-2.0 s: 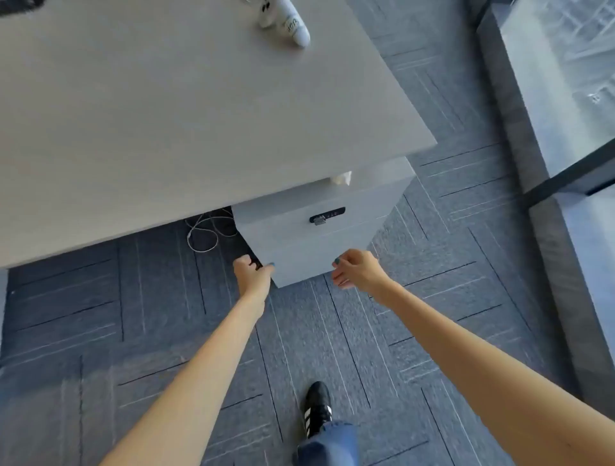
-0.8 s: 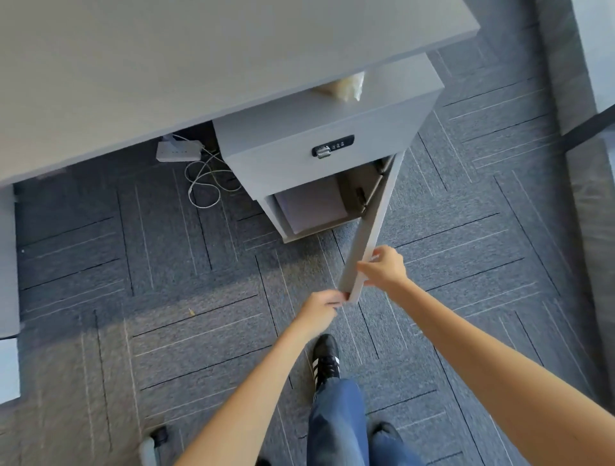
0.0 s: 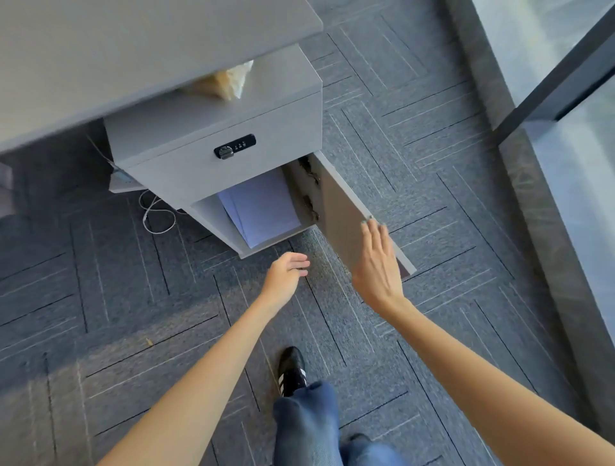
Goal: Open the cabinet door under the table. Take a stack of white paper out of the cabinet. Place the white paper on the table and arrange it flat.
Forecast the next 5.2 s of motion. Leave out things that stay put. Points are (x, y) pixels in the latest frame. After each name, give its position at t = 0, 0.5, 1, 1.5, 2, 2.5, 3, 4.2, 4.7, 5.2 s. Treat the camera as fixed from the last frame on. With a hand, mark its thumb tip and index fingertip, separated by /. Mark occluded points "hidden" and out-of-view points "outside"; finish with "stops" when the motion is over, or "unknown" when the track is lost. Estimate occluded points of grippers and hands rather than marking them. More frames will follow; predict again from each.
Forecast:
gray cabinet door: (354, 223) (361, 235) stops
stack of white paper: (261, 207) (261, 207) (261, 207) (262, 204) (264, 202) (263, 200) (263, 204) (254, 286) hidden hidden
left hand: (294, 273)/(306, 260) (274, 241)/(282, 236) (253, 223)/(252, 214) (253, 222)/(238, 231) (255, 221)/(249, 227) (247, 222)/(243, 225) (250, 222)/(244, 224) (240, 323)/(229, 306) (91, 351)/(100, 297) outside
right hand: (367, 265)/(368, 221) (304, 233)/(298, 232) (293, 223)/(293, 213) (290, 222)/(285, 210) (293, 221)/(287, 210) (285, 214)/(292, 208) (285, 210)/(284, 204) (325, 298)/(317, 287) (281, 265)/(262, 253) outside

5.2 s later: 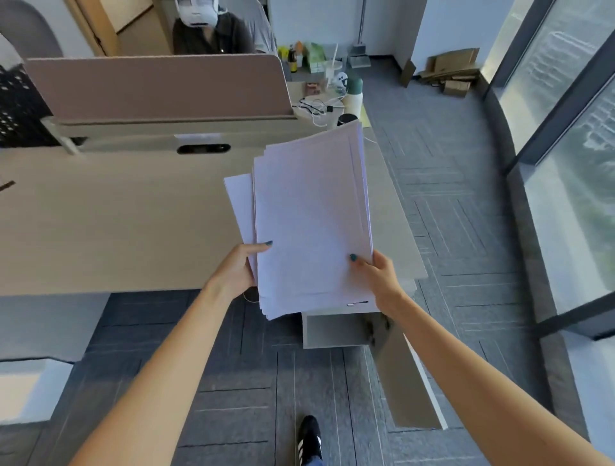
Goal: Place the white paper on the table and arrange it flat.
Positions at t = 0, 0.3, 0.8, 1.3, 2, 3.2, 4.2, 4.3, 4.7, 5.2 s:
stack of white paper: (310, 223) (290, 181) (293, 148) (295, 155) (286, 161) (280, 162) (265, 189) (266, 194) (264, 205) (263, 200)
left hand: (276, 248)/(285, 244) (258, 183)/(263, 183) (268, 157)/(264, 148) (268, 164)/(266, 155) (259, 155)/(262, 140) (254, 123)/(250, 124) (248, 159)/(250, 155) (249, 163)/(250, 161) (244, 171)/(242, 174) (228, 185)/(225, 184)
right hand: (354, 259)/(349, 255) (327, 210)/(324, 208) (322, 184)/(321, 176) (318, 158)/(317, 150) (311, 160)/(310, 144) (296, 161)/(295, 144) (279, 166)/(278, 170) (280, 171)/(280, 176) (286, 182)/(290, 181) (284, 196)/(289, 189)

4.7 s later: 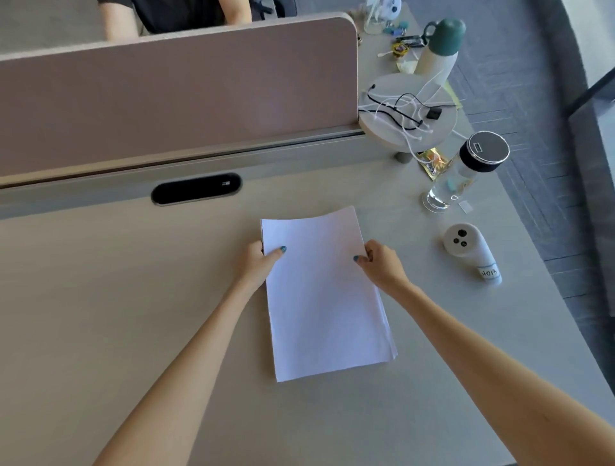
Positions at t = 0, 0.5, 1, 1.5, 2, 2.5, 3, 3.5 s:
left hand: (284, 248)/(282, 252) (267, 289)/(259, 282) (302, 363)/(279, 328) (317, 390)/(289, 335) (304, 383)/(285, 336) (306, 330)/(301, 298) (309, 321)/(300, 293) (309, 321)/(301, 292)
right hand: (359, 258)/(369, 261) (370, 299)/(374, 281) (394, 349)/(382, 327) (390, 363)/(384, 327) (393, 363)/(386, 319) (346, 326)/(346, 293) (336, 322)/(334, 292) (337, 322)/(334, 292)

